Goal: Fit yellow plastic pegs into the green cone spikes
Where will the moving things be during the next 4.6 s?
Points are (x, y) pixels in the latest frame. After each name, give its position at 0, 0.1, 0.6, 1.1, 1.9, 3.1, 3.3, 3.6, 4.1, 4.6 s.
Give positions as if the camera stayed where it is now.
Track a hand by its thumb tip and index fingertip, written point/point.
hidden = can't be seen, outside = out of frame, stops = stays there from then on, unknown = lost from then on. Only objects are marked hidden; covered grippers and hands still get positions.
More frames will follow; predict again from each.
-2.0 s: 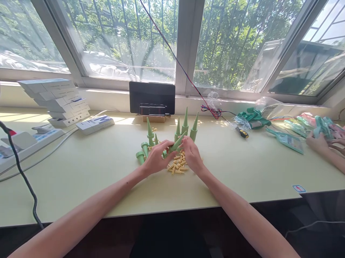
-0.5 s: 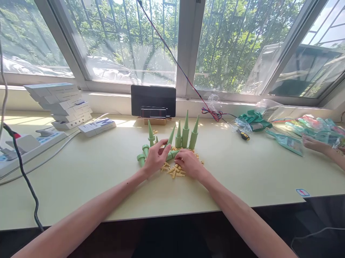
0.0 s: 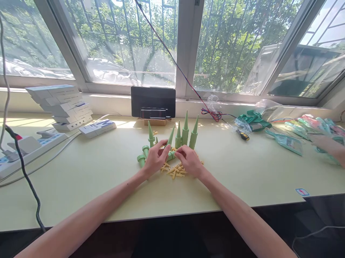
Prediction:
green cone spike: (170, 140) (171, 140) (175, 143) (175, 141) (174, 142) (175, 145) (174, 145) (173, 144) (172, 145) (173, 147)
yellow plastic peg: (174, 151) (174, 149) (176, 150) (175, 150) (179, 146) (179, 148) stops
left hand: (171, 146)/(172, 144) (172, 147)/(173, 145) (173, 151)/(174, 149) (172, 149)/(173, 147) (173, 150)/(175, 145) (173, 148)/(175, 143) (174, 148)/(174, 143) (173, 148)/(173, 142) (175, 152)/(177, 145) (173, 152)/(178, 145)
right hand: (176, 153)/(176, 156) (177, 150)/(178, 153) (177, 149)/(179, 154) (176, 152)/(178, 152) (182, 146)/(183, 146) (182, 146)/(182, 148) (182, 146)/(183, 149) (180, 147)/(182, 151) (180, 147)/(182, 151) (179, 147)/(182, 155)

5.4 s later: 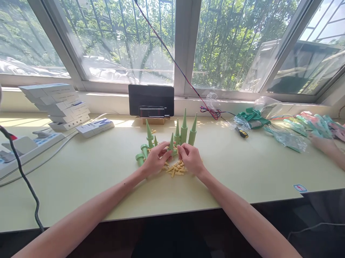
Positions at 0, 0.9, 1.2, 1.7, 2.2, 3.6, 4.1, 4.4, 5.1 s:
left hand: (173, 152)/(177, 145) (172, 149)/(171, 138) (172, 149)/(171, 140) (173, 150)/(174, 146) (172, 152)/(173, 146) (172, 150)/(176, 148) (172, 149)/(175, 149) (172, 149)/(172, 155) (170, 147)/(174, 144)
right hand: (178, 146)/(181, 156) (176, 148)/(178, 154) (176, 147)/(179, 155) (176, 145)/(179, 155) (176, 148)/(179, 156) (172, 150)/(179, 160) (174, 153)/(177, 164) (173, 155)/(176, 163) (177, 149)/(180, 158)

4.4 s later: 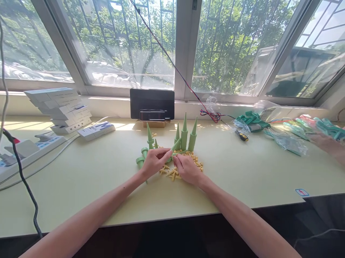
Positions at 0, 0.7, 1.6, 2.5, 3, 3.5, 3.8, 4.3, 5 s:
left hand: (173, 151)/(173, 158) (171, 150)/(175, 147) (176, 160)/(174, 148) (173, 153)/(176, 147) (173, 153)/(177, 147) (172, 152)/(177, 146) (172, 152)/(177, 146) (172, 152)/(178, 146) (173, 152)/(180, 146)
right hand: (174, 157)/(178, 166) (178, 152)/(181, 161) (176, 155)/(181, 163) (179, 152)/(182, 160) (178, 152)/(180, 161) (177, 150)/(180, 160) stops

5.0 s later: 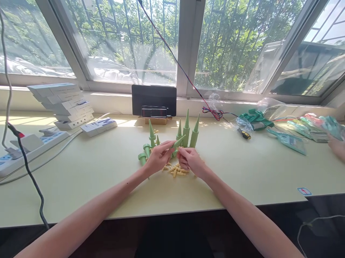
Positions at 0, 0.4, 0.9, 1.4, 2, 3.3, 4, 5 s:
left hand: (174, 149)/(181, 143) (175, 149)/(180, 145) (175, 149)/(180, 146) (175, 149)/(180, 147) (174, 149)/(179, 151) (174, 149)/(180, 145) stops

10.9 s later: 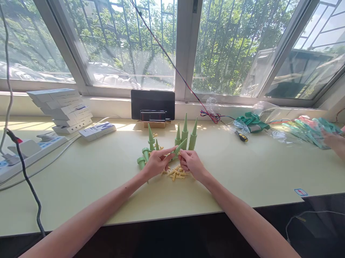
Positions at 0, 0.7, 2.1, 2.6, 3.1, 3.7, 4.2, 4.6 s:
left hand: (174, 155)/(177, 147) (174, 156)/(177, 152) (174, 156)/(176, 149) (174, 153)/(176, 160) (174, 154)/(177, 150) (173, 152)/(177, 155) (174, 153)/(174, 160) (174, 152)/(171, 163)
right hand: (179, 149)/(183, 160) (179, 153)/(185, 163) (179, 151)/(182, 162) (178, 153)/(182, 164) (178, 152)/(182, 163) (178, 152)/(183, 163) (177, 151)/(178, 158) (171, 159)/(175, 160)

